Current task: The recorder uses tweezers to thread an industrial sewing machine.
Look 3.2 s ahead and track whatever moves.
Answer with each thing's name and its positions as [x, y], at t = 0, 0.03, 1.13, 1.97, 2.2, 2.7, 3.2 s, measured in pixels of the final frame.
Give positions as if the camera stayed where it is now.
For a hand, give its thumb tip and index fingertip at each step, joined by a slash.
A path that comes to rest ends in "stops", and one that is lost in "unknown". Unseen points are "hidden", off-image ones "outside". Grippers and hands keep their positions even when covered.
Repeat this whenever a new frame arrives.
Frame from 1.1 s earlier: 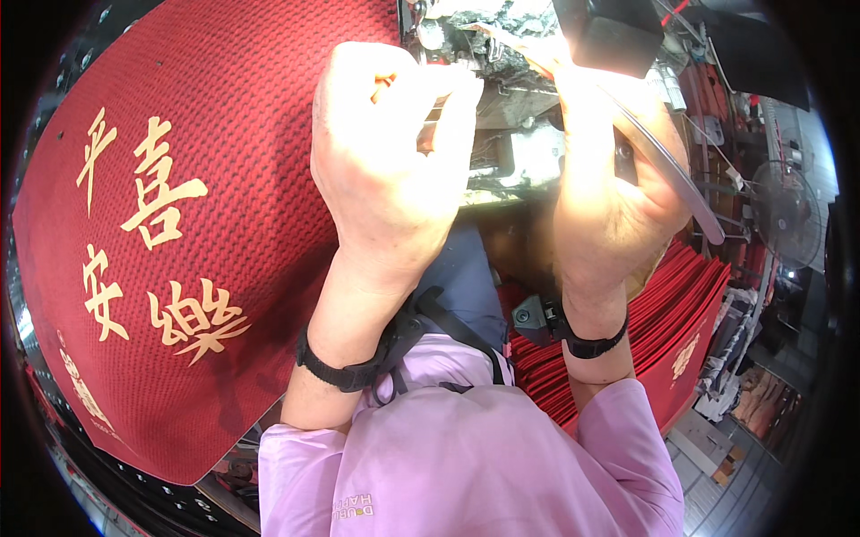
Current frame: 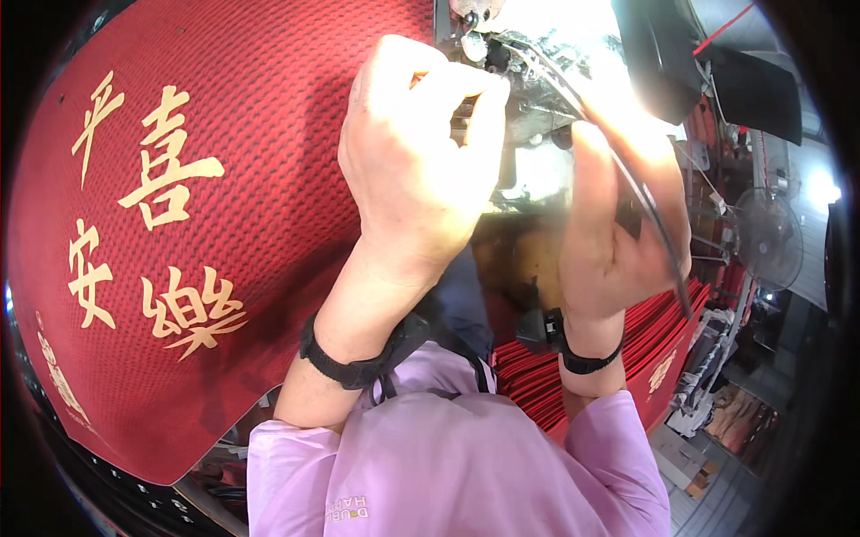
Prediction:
long metal tweezers: [614, 152] [609, 160] [619, 213] [669, 199] [647, 158] [632, 137] [639, 154]
left hand: [489, 100]/[479, 95] [489, 99]/[479, 94] [480, 107]/[468, 80] [415, 355]/[414, 365] [404, 374]/[400, 380] [404, 341]/[408, 336] [357, 366]/[371, 300]
right hand: [567, 131]/[580, 109] [563, 135]/[576, 112] [561, 155]/[548, 126] [709, 160]/[692, 173] [657, 103]/[643, 102] [635, 80]/[623, 82] [659, 125]/[638, 119]

